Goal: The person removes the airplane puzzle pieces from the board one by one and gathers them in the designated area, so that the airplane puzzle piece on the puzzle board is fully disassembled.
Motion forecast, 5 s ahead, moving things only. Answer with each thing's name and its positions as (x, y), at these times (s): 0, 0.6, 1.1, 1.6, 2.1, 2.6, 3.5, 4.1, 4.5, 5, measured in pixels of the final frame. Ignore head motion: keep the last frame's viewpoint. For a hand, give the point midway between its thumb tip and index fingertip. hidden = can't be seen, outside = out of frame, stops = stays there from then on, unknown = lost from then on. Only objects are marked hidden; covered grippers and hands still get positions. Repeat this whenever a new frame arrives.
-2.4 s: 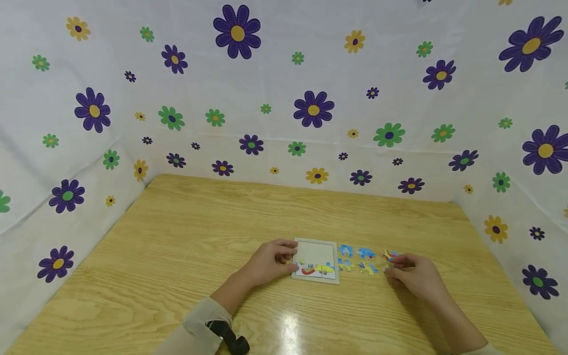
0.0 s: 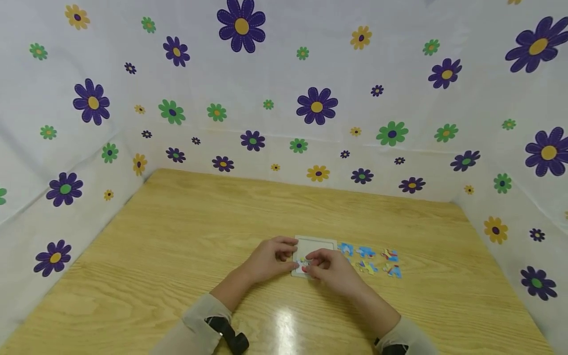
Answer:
white puzzle piece with red airplane nose: (302, 267) (302, 267) (302, 266) (301, 266) (300, 267) (303, 265) (311, 266) (332, 262) (345, 268) (347, 276)
right hand: (307, 262) (302, 261) (302, 261) (303, 259) (303, 255) (305, 253) (316, 254) (337, 256) (347, 262) (347, 271)

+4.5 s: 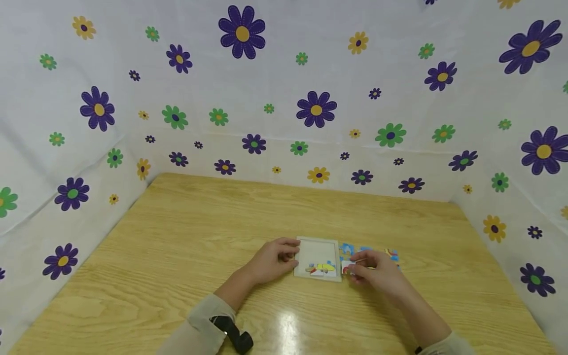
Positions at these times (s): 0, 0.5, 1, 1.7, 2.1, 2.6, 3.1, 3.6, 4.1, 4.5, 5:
puzzle piece with red and yellow airplane body: (316, 269) (316, 269) (316, 269) (316, 269) (316, 269) (314, 270) (315, 270) (327, 271) (350, 273) (365, 274) (371, 279)
right hand: (349, 262) (348, 271) (349, 271) (338, 267) (323, 263) (317, 268) (320, 266) (330, 267) (352, 267) (363, 270) (370, 274)

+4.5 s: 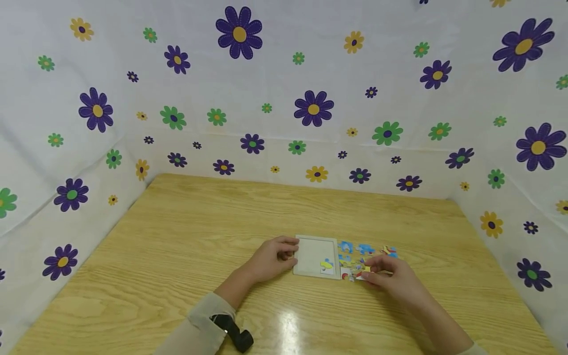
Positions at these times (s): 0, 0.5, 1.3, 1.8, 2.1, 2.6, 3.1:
white puzzle piece with yellow airplane wing: (327, 266) (327, 266) (327, 266) (327, 266) (327, 266) (330, 265) (342, 269)
right hand: (361, 267) (369, 271) (358, 266) (330, 262) (326, 263) (329, 260) (344, 261)

